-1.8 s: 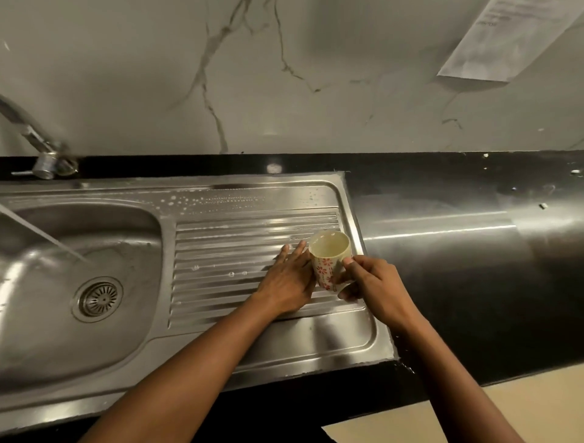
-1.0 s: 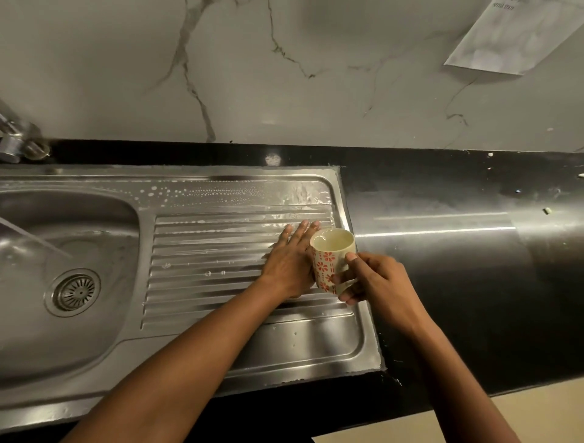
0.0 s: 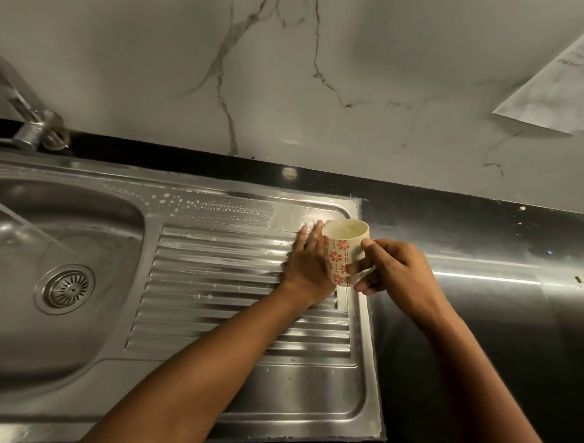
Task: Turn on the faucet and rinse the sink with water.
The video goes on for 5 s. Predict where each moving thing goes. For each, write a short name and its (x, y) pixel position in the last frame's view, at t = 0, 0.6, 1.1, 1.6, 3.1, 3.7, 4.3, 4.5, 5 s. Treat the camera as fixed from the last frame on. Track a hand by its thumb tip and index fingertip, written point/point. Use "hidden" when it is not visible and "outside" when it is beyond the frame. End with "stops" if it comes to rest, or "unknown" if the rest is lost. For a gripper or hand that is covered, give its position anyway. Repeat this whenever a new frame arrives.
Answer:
cream mug with red flowers: (346, 251) (338, 237) (356, 249) (324, 243) (316, 272) (261, 277) (334, 307) (288, 298) (313, 323)
left hand: (344, 267)/(334, 228) (313, 241)/(294, 210) (340, 250)/(336, 215) (286, 239)/(271, 212) (287, 269)/(276, 236) (235, 270)/(218, 239) (260, 299)/(248, 263) (203, 288)/(186, 254) (308, 324)/(307, 283)
right hand: (368, 240)/(354, 255) (360, 226)/(349, 241) (380, 241)/(365, 252) (341, 230)/(332, 244) (334, 264)/(323, 281) (281, 270)/(271, 292) (346, 298)/(340, 323) (303, 289)/(304, 318) (341, 317)/(325, 334)

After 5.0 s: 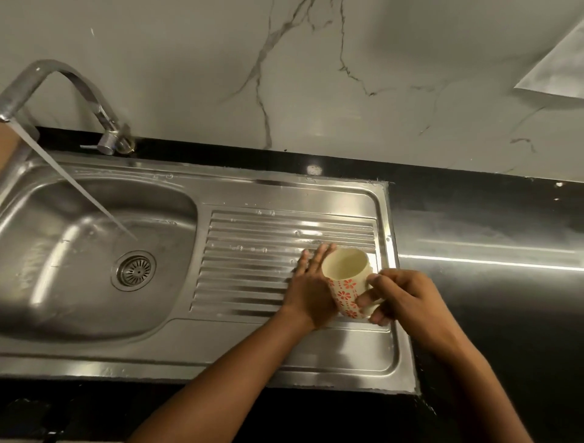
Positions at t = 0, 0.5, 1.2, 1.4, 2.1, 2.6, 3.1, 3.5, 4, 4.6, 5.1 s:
cream mug with red flowers: (349, 280) (363, 271) (363, 291) (334, 288) (377, 282) (343, 252) (375, 240) (325, 229) (364, 223) (281, 196) (199, 171)
left hand: (343, 292)/(339, 258) (273, 259)/(254, 232) (316, 319)/(309, 283) (261, 304)/(243, 271) (348, 286)/(338, 253) (301, 252)/(284, 226) (349, 255)/(339, 225) (269, 234)/(246, 212) (331, 238)/(321, 211) (234, 213)/(213, 191) (207, 191)/(180, 172)
right hand: (373, 275)/(360, 289) (374, 260)/(368, 285) (373, 289)/(372, 313) (343, 285)/(350, 309) (392, 265)/(385, 288) (356, 236)/(357, 263) (382, 223)/(385, 246) (336, 213)/(335, 233) (369, 209)/(376, 227) (290, 176)/(291, 191) (192, 155)/(205, 161)

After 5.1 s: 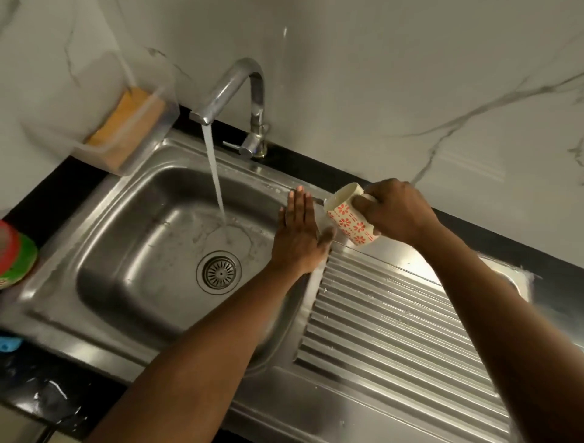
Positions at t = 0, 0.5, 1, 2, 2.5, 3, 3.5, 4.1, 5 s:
cream mug with red flowers: (350, 214) (345, 211) (297, 186) (252, 180) (269, 199) (256, 203) (261, 195) (235, 209) (201, 160)
left hand: (333, 226)/(307, 194) (318, 229)/(304, 198) (300, 220)/(269, 184) (210, 205)/(227, 166) (209, 208)/(213, 159) (195, 220)/(209, 184) (207, 204)/(191, 151) (203, 197)/(211, 203) (177, 169)/(194, 174)
right hand: (353, 196)/(357, 202) (345, 191)/(353, 198) (302, 169)/(308, 177) (253, 160)/(262, 170) (263, 181)/(281, 187) (264, 191)/(266, 208) (254, 176)/(273, 183) (250, 206)/(244, 217) (225, 171)/(206, 192)

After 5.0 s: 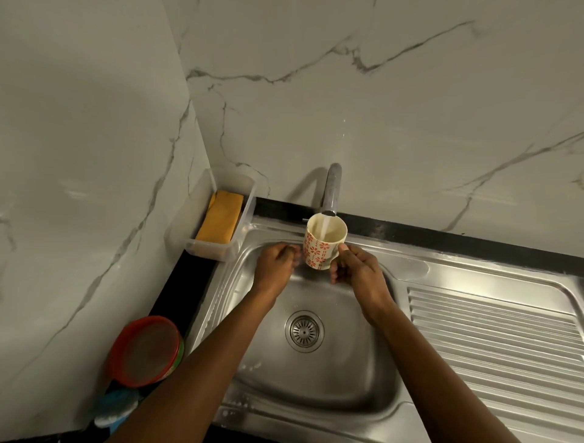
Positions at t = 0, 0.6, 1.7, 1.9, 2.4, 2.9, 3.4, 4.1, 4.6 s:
cream mug with red flowers: (324, 240) (328, 245) (326, 243) (326, 243) (325, 243) (308, 299) (266, 265) (268, 265) (247, 281)
left hand: (290, 249)/(301, 250) (290, 248)/(300, 252) (293, 247)/(304, 249) (293, 248)/(304, 250) (291, 250)/(299, 254) (265, 288)/(266, 266) (244, 304)/(243, 262) (251, 301)/(248, 260) (242, 315)/(224, 273)
right hand: (345, 245)/(332, 263) (348, 249)/(338, 269) (346, 245)/(336, 265) (347, 246)/(337, 265) (346, 246)/(336, 267) (322, 295)/(318, 316) (273, 258)/(270, 270) (276, 258)/(275, 270) (253, 266)/(254, 275)

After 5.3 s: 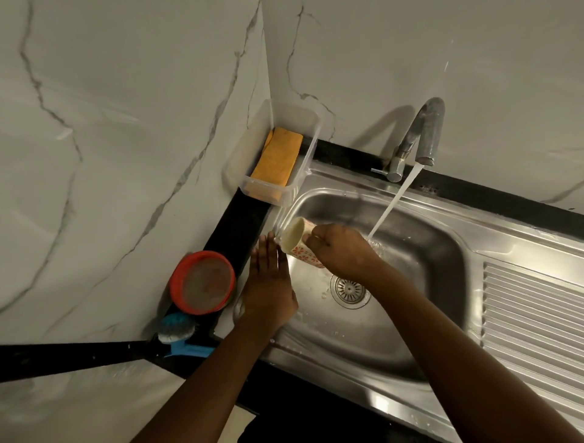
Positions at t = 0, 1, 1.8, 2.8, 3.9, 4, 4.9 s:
cream mug with red flowers: (303, 242) (300, 273) (306, 326) (394, 350) (319, 350) (305, 356) (331, 368)
left hand: (290, 286)/(276, 240) (294, 313)/(274, 278) (301, 353)/(271, 318) (344, 385)/(327, 342) (316, 386)/(277, 344) (312, 383)/(276, 344) (326, 389)/(289, 353)
right hand: (308, 232)/(310, 241) (307, 263)/(316, 279) (312, 317)/(316, 329) (395, 337)/(403, 345) (324, 344)/(333, 343) (310, 349)/(323, 350) (335, 366)/(341, 357)

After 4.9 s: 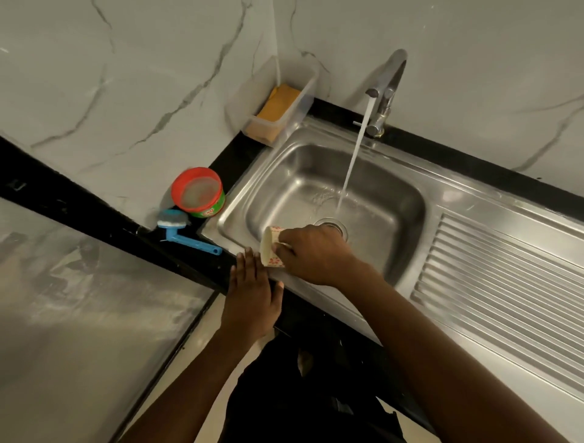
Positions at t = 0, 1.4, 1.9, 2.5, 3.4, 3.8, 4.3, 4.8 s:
cream mug with red flowers: (276, 248) (462, 353) (476, 309) (381, 164) (362, 130) (362, 132) stops
left hand: (278, 282)/(255, 255) (411, 364)/(422, 328) (399, 317)/(399, 291) (339, 180)/(339, 188) (325, 144)/(321, 158) (328, 144)/(321, 160) (330, 146)/(325, 161) (333, 146)/(330, 160)
right hand: (277, 242)/(287, 245) (470, 348)/(488, 357) (489, 310)/(511, 334) (395, 168)/(379, 177) (376, 139)/(361, 145) (376, 141)/(361, 145) stops

